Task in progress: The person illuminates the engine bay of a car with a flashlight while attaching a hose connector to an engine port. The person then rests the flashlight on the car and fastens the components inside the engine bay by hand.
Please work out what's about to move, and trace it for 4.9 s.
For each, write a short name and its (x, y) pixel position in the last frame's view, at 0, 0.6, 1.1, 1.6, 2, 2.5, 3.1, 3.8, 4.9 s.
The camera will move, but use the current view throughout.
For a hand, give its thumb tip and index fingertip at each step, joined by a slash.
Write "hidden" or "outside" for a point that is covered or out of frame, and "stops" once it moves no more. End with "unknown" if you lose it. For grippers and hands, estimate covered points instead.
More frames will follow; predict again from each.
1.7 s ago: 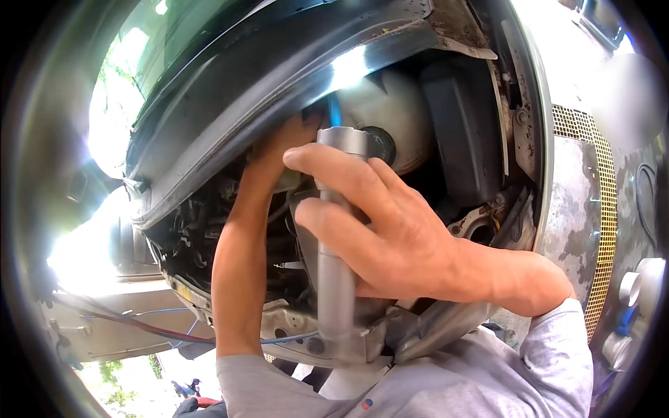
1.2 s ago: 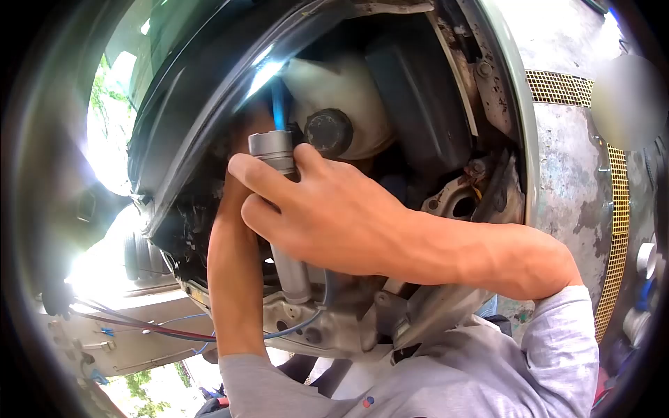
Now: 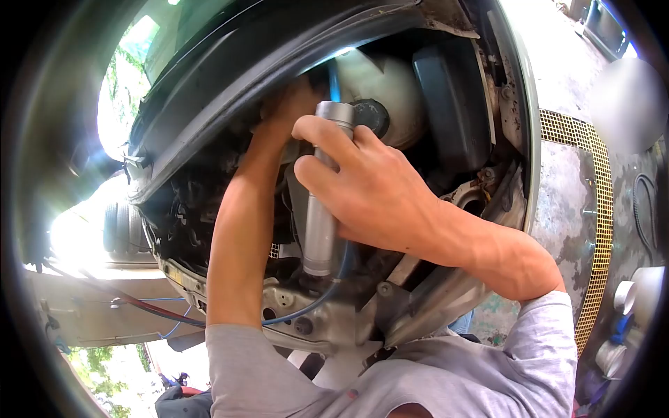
silver flashlight: (325, 193) (327, 201) (319, 230) (401, 148) (409, 124) (405, 122) (227, 308) (204, 233) (211, 230)
blue hose with connector: (340, 277) (312, 281) (304, 274) (355, 233) (379, 226) (367, 249) (211, 341) (309, 303) (335, 294)
left hand: (326, 89)/(303, 80) (315, 92)/(298, 78) (321, 86)/(308, 66) (324, 84)/(321, 60) (324, 71)/(309, 46) (302, 136)/(280, 109) (225, 339)/(228, 290) (196, 240)/(214, 225) (201, 235)/(219, 221)
right hand: (339, 196)/(321, 171) (347, 200)/(327, 165) (327, 220)/(329, 213) (388, 101)/(384, 90) (397, 84)/(393, 72) (393, 78)/(387, 69) (234, 296)/(199, 273) (305, 95)/(309, 75) (306, 95)/(304, 85)

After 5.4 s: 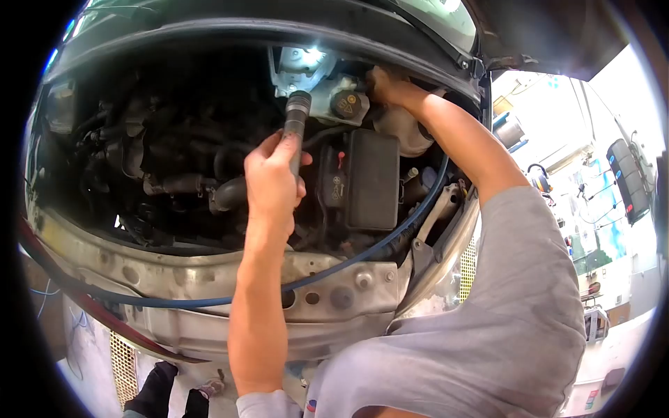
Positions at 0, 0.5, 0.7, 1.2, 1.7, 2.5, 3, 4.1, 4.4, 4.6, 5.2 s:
silver flashlight: (294, 134) (326, 134) (323, 135) (303, 128) (310, 131) (315, 136) (316, 132) (328, 149) (322, 149) (318, 149) (321, 154)
blue hose with connector: (382, 246) (386, 242) (387, 240) (385, 241) (379, 250) (363, 257) (387, 241) (393, 241) (374, 250) (373, 251) (370, 258)
left hand: (293, 131)/(300, 135) (321, 136)/(329, 135) (321, 137)/(332, 138) (301, 130)/(311, 127) (303, 131)/(315, 132) (308, 134)/(330, 142) (310, 134)/(330, 137) (320, 147)/(340, 152) (310, 144)/(333, 149) (305, 143)/(329, 148) (310, 147)/(330, 152)

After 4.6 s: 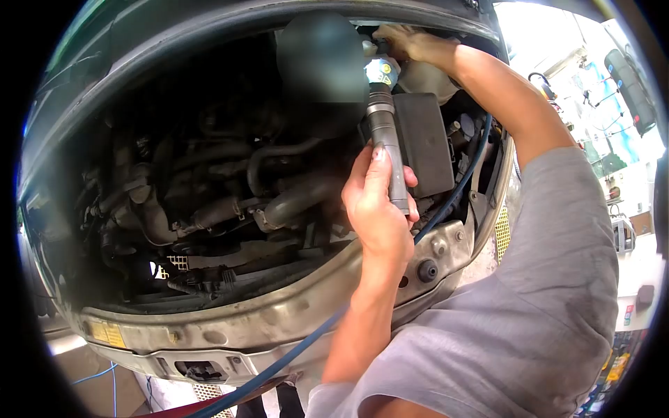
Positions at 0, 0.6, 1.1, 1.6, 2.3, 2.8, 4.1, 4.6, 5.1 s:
silver flashlight: (387, 146) (393, 151) (397, 146) (393, 155) (455, 121) (434, 99) (394, 120) (365, 113) (361, 111)
blue hose with connector: (439, 216) (424, 219) (412, 220) (424, 226) (455, 222) (448, 224) (419, 192) (428, 184) (427, 181)
left hand: (376, 147)/(394, 139) (382, 149)/(397, 144) (392, 149)/(400, 140) (384, 152)/(392, 142) (451, 122)/(453, 126) (429, 98)/(431, 102) (388, 113)/(398, 110) (364, 121)/(382, 114) (359, 119)/(376, 111)
right hand: (388, 52)/(374, 32) (378, 48)/(371, 36) (380, 48)/(373, 43) (420, 61)/(419, 50) (517, 104)/(521, 53) (455, 80)/(468, 62) (386, 50)/(383, 37) (382, 50)/(379, 36) (389, 40)/(375, 23)

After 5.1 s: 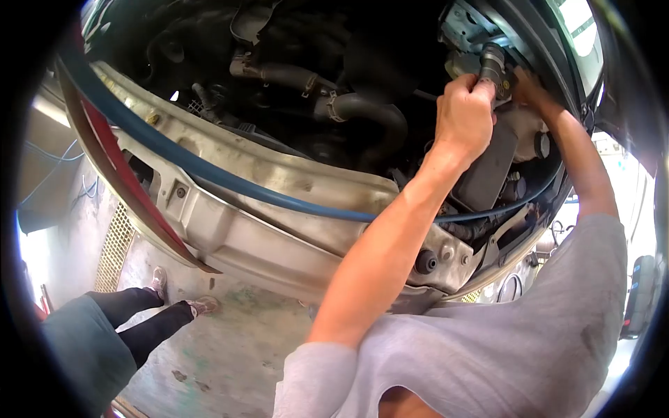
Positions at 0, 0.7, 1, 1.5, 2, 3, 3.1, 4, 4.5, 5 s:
silver flashlight: (489, 78) (489, 76) (493, 85) (544, 145) (566, 191) (584, 193) (585, 195) (580, 187) (574, 149) (576, 154)
blue hose with connector: (450, 218) (452, 217) (435, 213) (432, 216) (432, 216) (379, 188) (383, 186) (382, 193) (364, 187) (316, 175)
left hand: (488, 78)/(495, 91) (486, 79)/(493, 92) (492, 83)/(493, 89) (548, 144)/(540, 144) (578, 188)/(563, 177) (509, 86)/(508, 68) (515, 89)/(512, 74) (512, 94)/(512, 77) (511, 86)/(502, 74) (478, 52)/(466, 41)
right hand: (508, 87)/(508, 69) (506, 90)/(507, 78) (505, 83)/(509, 75) (546, 191)/(574, 163) (558, 187)/(577, 176) (590, 178)/(587, 174) (592, 183)/(587, 177) (585, 177)/(578, 172) (574, 158)/(571, 153) (584, 169)/(581, 160)

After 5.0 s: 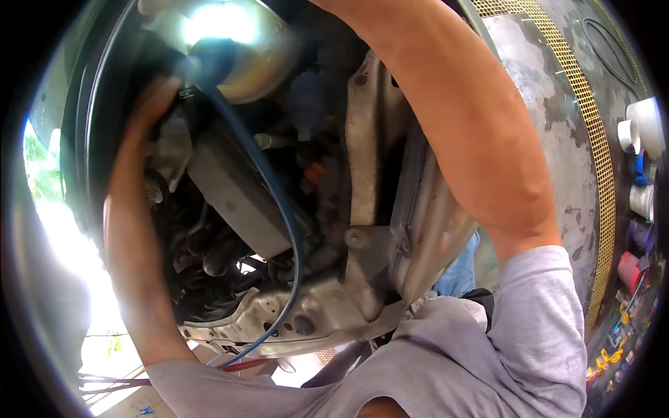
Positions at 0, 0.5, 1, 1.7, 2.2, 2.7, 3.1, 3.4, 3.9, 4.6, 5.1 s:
blue hose with connector: (297, 240) (303, 220) (312, 195) (313, 197) (317, 209) (307, 227) (305, 234) (319, 211) (332, 215) (347, 195) (359, 178)

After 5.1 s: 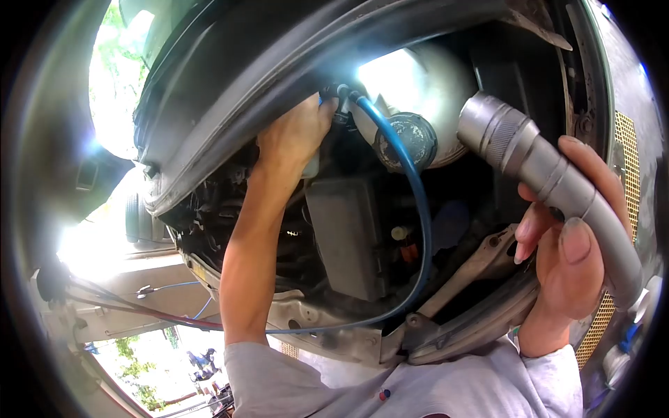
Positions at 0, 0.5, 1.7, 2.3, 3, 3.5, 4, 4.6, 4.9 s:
silver flashlight: (559, 180) (554, 186) (547, 205) (525, 258) (413, 239) (385, 210) (366, 226) (359, 228) (366, 220)
blue hose with connector: (426, 246) (432, 242) (424, 246) (425, 250) (384, 273) (374, 280) (357, 286) (355, 275) (356, 272)
left hand: (340, 99)/(319, 83) (344, 96)/(320, 83) (339, 89)/(318, 83) (340, 89)/(316, 84) (342, 87)/(318, 73) (342, 81)/(319, 75) (337, 79)/(315, 62) (339, 73)/(322, 47) (340, 70)/(329, 44)
right hand: (581, 234)/(564, 129) (574, 240)/(564, 131) (584, 282)/(566, 144) (512, 296)/(540, 188) (395, 256)/(411, 249) (380, 235)/(400, 229) (370, 255)/(393, 242) (360, 255)/(389, 239) (367, 248)/(391, 235)

